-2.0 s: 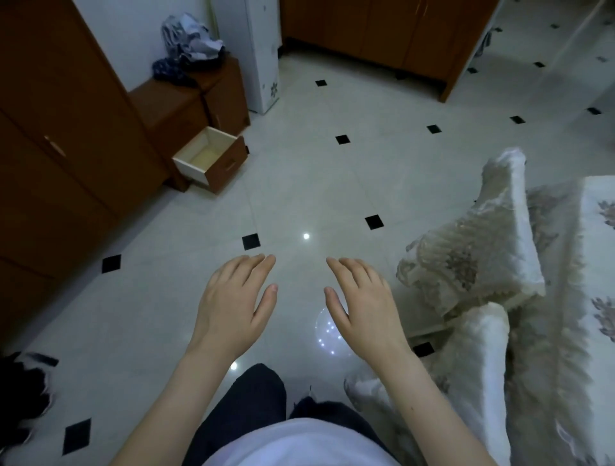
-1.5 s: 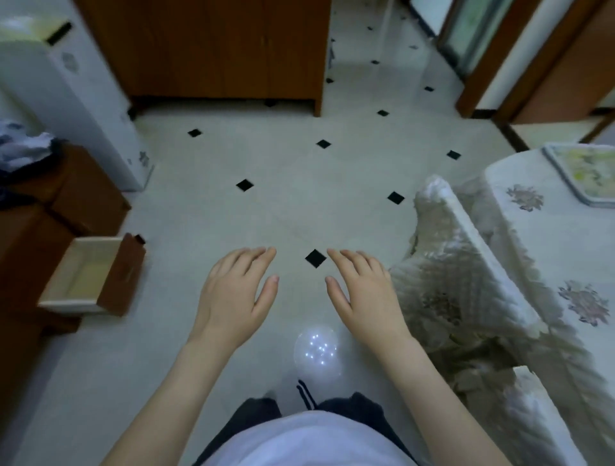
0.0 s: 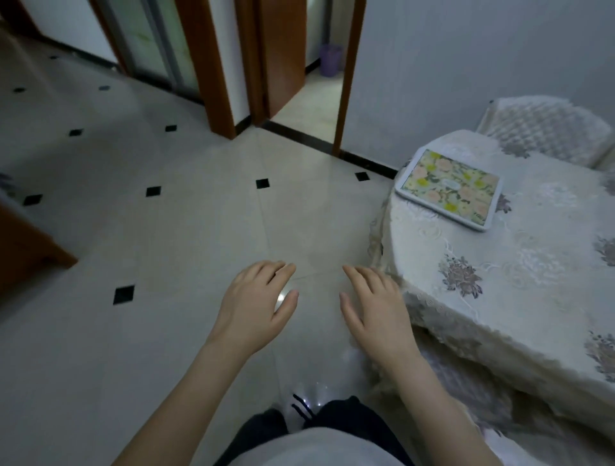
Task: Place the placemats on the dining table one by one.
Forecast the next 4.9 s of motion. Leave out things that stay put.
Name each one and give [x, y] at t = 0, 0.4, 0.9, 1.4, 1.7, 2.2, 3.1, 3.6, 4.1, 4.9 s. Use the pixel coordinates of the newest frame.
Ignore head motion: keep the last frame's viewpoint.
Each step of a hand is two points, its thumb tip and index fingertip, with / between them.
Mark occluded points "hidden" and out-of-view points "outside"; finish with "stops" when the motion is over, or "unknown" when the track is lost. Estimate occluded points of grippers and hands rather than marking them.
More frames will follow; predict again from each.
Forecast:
green placemat with yellow and pink flowers: [450, 187] [450, 187] [450, 187] [450, 187] [450, 187] [450, 187] [446, 183] [445, 174] [466, 163] [442, 157]
left hand: [292, 289]/[288, 274] [315, 219]/[319, 207] [351, 132]/[354, 128] [390, 110]/[400, 112] [413, 104]/[425, 109] [444, 127]/[456, 134] [444, 158]/[461, 163] [447, 152]/[461, 157] [472, 140]/[489, 142] [471, 134]/[487, 131]
right hand: [345, 294]/[348, 270] [346, 224]/[353, 210] [378, 143]/[384, 138] [406, 121]/[418, 124] [421, 119]/[436, 127] [453, 138]/[468, 146] [436, 183]/[451, 197] [433, 177]/[452, 180] [449, 166]/[470, 167] [404, 150]/[419, 149]

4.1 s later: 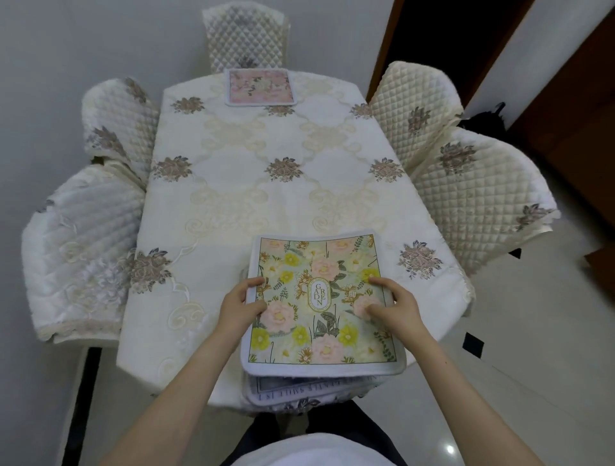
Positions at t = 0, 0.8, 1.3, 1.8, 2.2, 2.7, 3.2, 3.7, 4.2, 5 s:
green placemat with yellow and pink flowers: [320, 296] [454, 306] outside outside outside outside [549, 85] [488, 52] [447, 30] [367, 17]
left hand: [263, 306]/[266, 279] [387, 286]/[402, 261] [586, 326]/[601, 293] outside outside [614, 126]/outside [537, 87]/[534, 70] [481, 51]/[476, 37] [448, 33]/[439, 24] [376, 20]/[368, 11]
right hand: [371, 308]/[367, 280] [522, 355]/[543, 323] outside outside outside outside [579, 86]/[582, 67] [511, 47]/[507, 35] [463, 20]/[456, 8] [377, 5]/outside

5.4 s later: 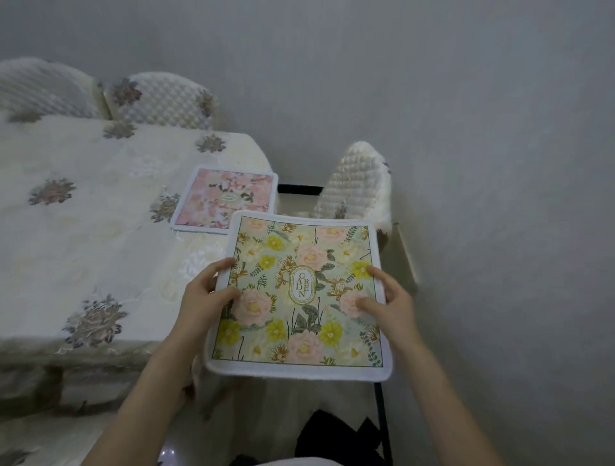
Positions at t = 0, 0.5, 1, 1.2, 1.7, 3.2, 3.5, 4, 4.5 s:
green placemat with yellow and pink flowers: [302, 286] [241, 252] [158, 243] [141, 247] [128, 269] [128, 277] stops
left hand: [240, 291]/[238, 260] [192, 283]/[172, 258] [114, 285]/[84, 271] [108, 289]/[76, 281] [109, 308]/[78, 303] [77, 295]/[45, 303] [98, 279]/[67, 288] [155, 277]/[129, 282] [147, 294]/[118, 306]
right hand: [358, 303]/[366, 267] [288, 233]/[280, 207] [197, 213]/[178, 190] [175, 213]/[153, 196] [149, 227]/[125, 220] [112, 238]/[96, 229] [109, 237]/[96, 230] [154, 266]/[135, 259] [164, 243]/[146, 238]

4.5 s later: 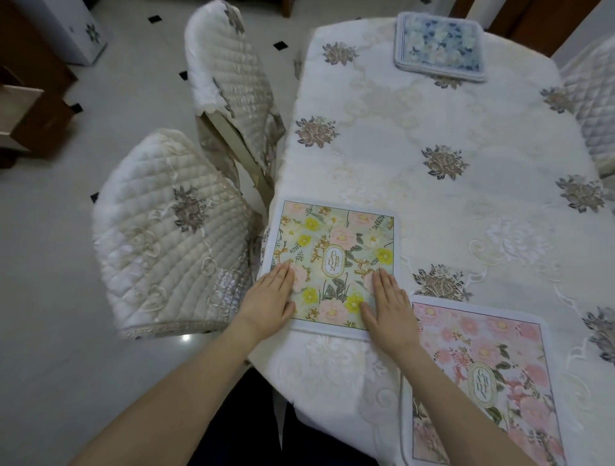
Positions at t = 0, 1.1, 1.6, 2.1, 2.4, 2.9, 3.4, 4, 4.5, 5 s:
left hand: [294, 294]/[288, 266] outside outside outside outside outside outside outside outside outside
right hand: [365, 298]/[377, 272] [28, 415]/[35, 373] outside outside outside outside outside outside outside outside

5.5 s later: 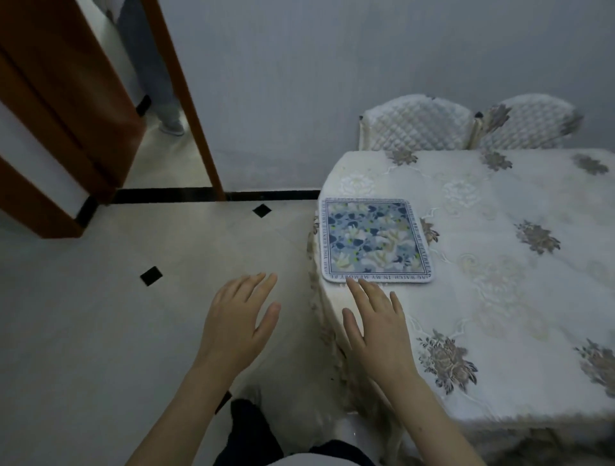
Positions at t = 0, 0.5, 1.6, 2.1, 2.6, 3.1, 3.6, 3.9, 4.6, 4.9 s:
blue floral placemat with lettered border: [373, 237] [373, 237] [373, 237] [365, 235] [364, 232] [364, 231] [364, 227] [374, 233] [463, 314] [495, 319]
left hand: [275, 302]/[273, 280] [291, 198]/[303, 189] [361, 190]/[376, 186] [350, 200]/[365, 198] [349, 196]/[366, 193] [351, 198]/[372, 193] [354, 195]/[375, 193] [364, 200]/[387, 198] [436, 264]/[462, 257] [468, 270]/[491, 261]
right hand: [350, 308]/[350, 280] [339, 230]/[357, 219] [379, 232]/[398, 238] [368, 240]/[384, 253] [370, 252]/[389, 255] [360, 253]/[386, 251] [357, 249]/[385, 249] [366, 255]/[397, 254] [476, 365]/[520, 364] [522, 369]/[562, 375]

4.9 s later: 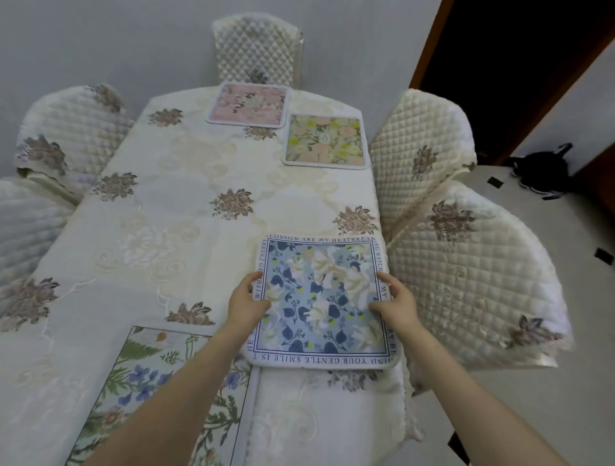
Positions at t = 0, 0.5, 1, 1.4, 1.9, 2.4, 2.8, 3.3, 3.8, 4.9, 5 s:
white wildflower placemat reading BEAUTIFUL: [165, 408] [165, 408] [165, 408] [165, 408] [165, 408] [165, 408] [165, 408] [165, 408] [165, 408] [187, 408] [184, 407]
left hand: [266, 302]/[262, 272] [291, 298]/[284, 279] [318, 267]/[314, 242] [295, 262]/[289, 242] [294, 266]/[286, 245] [301, 318]/[291, 293] [297, 315]/[284, 291] [261, 376]/[248, 342] outside/[159, 430] [83, 441]/[91, 412] [80, 440]/[91, 412]
right hand: [373, 305]/[377, 274] [352, 296]/[360, 278] [316, 253]/[320, 240] [339, 257]/[346, 239] [331, 267]/[339, 249] [337, 313]/[343, 289] [349, 312]/[356, 288] [311, 364]/[312, 329] [252, 454]/[260, 402] [206, 444]/[218, 412] [198, 451]/[214, 415]

